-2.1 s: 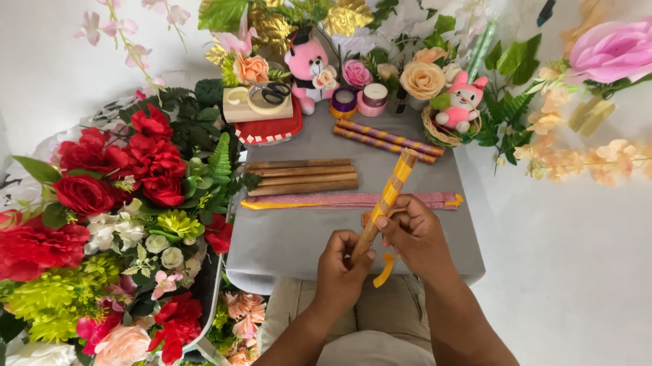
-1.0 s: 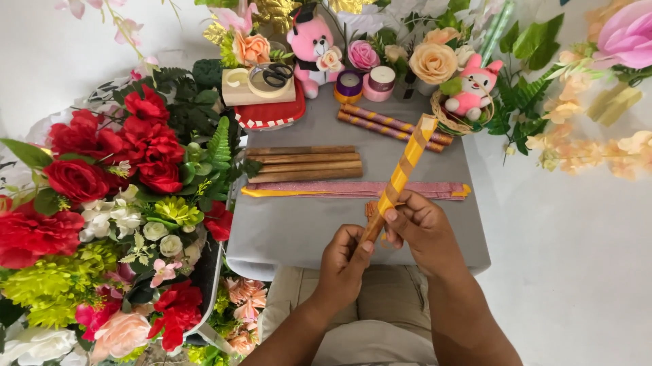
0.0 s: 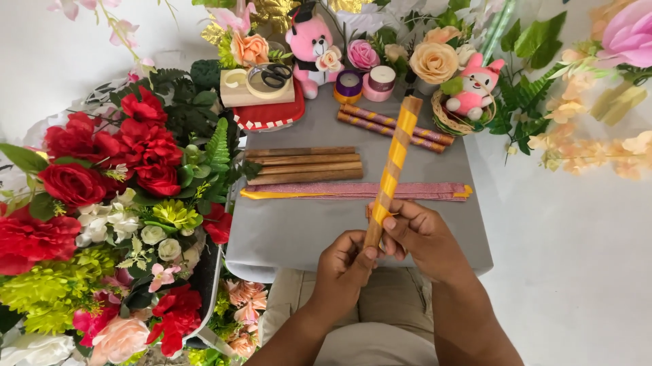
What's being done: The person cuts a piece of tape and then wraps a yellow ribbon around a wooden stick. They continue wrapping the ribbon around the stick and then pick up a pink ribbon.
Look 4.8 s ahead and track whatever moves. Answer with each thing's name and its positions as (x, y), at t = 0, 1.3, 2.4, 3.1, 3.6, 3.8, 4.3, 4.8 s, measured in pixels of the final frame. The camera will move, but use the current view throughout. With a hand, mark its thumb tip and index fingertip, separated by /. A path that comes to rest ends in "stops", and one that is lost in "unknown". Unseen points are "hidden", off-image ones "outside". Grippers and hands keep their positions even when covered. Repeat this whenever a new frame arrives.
wooden stick wrapped in yellow ribbon: (392, 175) (383, 167) (390, 162) (394, 159) (371, 154) (373, 153) (346, 152) (343, 148)
yellow ribbon: (391, 179) (383, 163) (390, 161) (394, 162) (372, 158) (373, 155) (346, 153) (344, 150)
left hand: (372, 249)/(378, 245) (381, 252)/(370, 240) (377, 243)/(373, 218) (376, 246)/(376, 223) (371, 237)/(368, 218) (369, 234)/(366, 213) (360, 232)/(351, 214) (361, 240)/(355, 213)
right hand: (387, 218)/(372, 214) (379, 218)/(378, 209) (377, 218)/(374, 210) (380, 223)/(379, 214) (370, 226)/(365, 210) (370, 225)/(367, 211) (362, 226)/(362, 214) (356, 231)/(359, 221)

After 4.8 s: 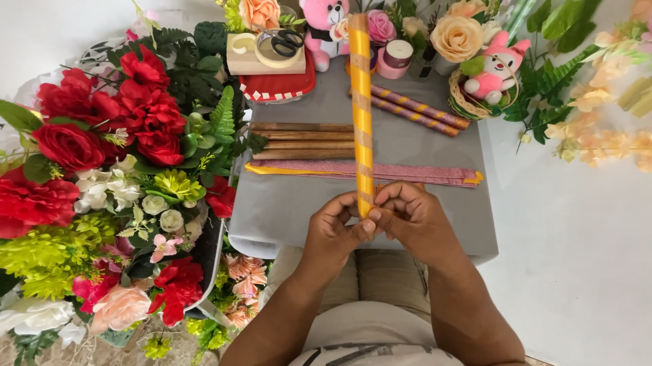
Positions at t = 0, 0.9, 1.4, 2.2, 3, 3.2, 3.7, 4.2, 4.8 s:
wooden stick wrapped in yellow ribbon: (363, 124) (323, 132) (323, 138) (302, 147) (277, 146) (268, 150) (264, 151) (259, 150) (264, 146)
yellow ribbon: (363, 126) (324, 135) (323, 138) (302, 147) (277, 146) (268, 150) (264, 151) (259, 150) (264, 146)
small piece of tape: hidden hidden hidden hidden hidden hidden (283, 93) (293, 91) (320, 185)
left hand: (376, 221)/(370, 194) (352, 211)/(355, 180) (362, 221)/(354, 185) (352, 215)/(348, 185) (321, 188)/(304, 159) (312, 184)/(297, 161) (307, 180)/(293, 158) (308, 182)/(289, 159) (313, 185)/(294, 158)
right hand: (371, 212)/(374, 201) (365, 217)/(369, 213) (361, 220)/(371, 217) (361, 213)/(366, 204) (333, 185)/(329, 179) (330, 132)/(322, 127) (296, 91)/(292, 93) (294, 94)/(294, 92) (325, 185)/(323, 186)

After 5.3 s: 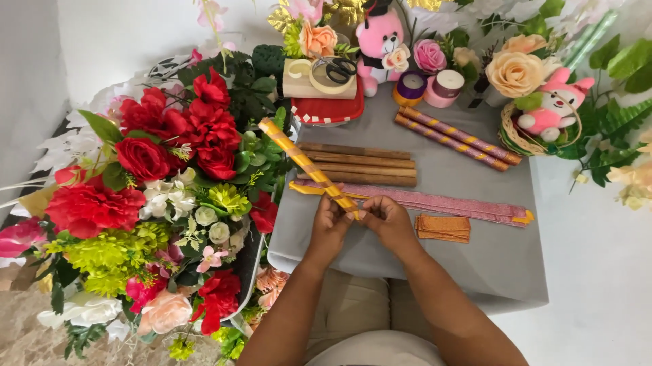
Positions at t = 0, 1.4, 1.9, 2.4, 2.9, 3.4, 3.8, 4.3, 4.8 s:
wooden stick wrapped in yellow ribbon: (311, 169) (388, 207) (358, 257) (353, 258) stops
yellow ribbon: (311, 169) (388, 207) (358, 257) (353, 258) stops
pink ribbon: (412, 198) (412, 198) (412, 198) (412, 198) (418, 201) (417, 201) (421, 200) (516, 177) (464, 213)
left hand: (354, 214)/(343, 185) (386, 263)/(395, 240) (356, 216)/(355, 201) (346, 217)/(351, 205) (356, 222)/(348, 207) (358, 222)/(352, 213) (353, 214)/(348, 209) stops
right hand: (360, 214)/(362, 208) (394, 233)/(391, 204) (359, 266)/(357, 254) (367, 195)/(362, 190) (359, 193)/(359, 191) (357, 193)/(357, 191) (359, 174)/(359, 174) (603, 132)/(607, 121) (348, 186)/(354, 180)

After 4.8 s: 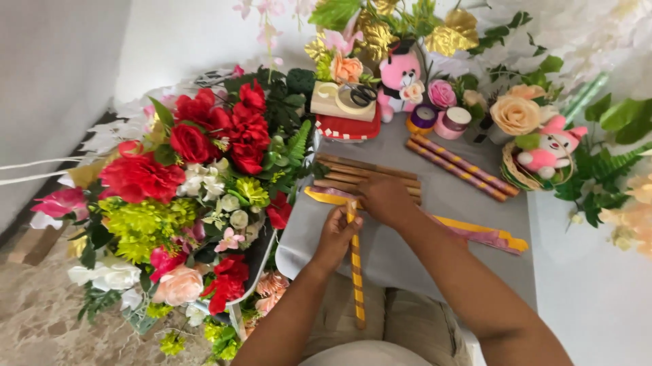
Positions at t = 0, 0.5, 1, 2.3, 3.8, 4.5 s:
wooden stick wrapped in yellow ribbon: (357, 264) (356, 261) (356, 262) (387, 319) (369, 312) (384, 305)
yellow ribbon: (357, 264) (356, 261) (356, 262) (398, 295) (360, 324) (398, 290)
pink ribbon: (464, 234) (434, 216) (431, 217) (459, 302) (440, 351) (444, 363)
plain wooden stick: (367, 166) (370, 157) stops
plain wooden stick: (365, 174) (371, 166) stops
left hand: (360, 218)/(355, 213) (360, 218)/(357, 215) (361, 221)/(357, 214) (434, 312)/(438, 296) (423, 305)/(421, 285) (413, 309)/(415, 308)
right hand: (358, 197)/(365, 193) (357, 192)/(361, 179) (352, 206)/(351, 202) (468, 305)/(455, 295) (434, 292)/(429, 290) (421, 297)/(413, 279)

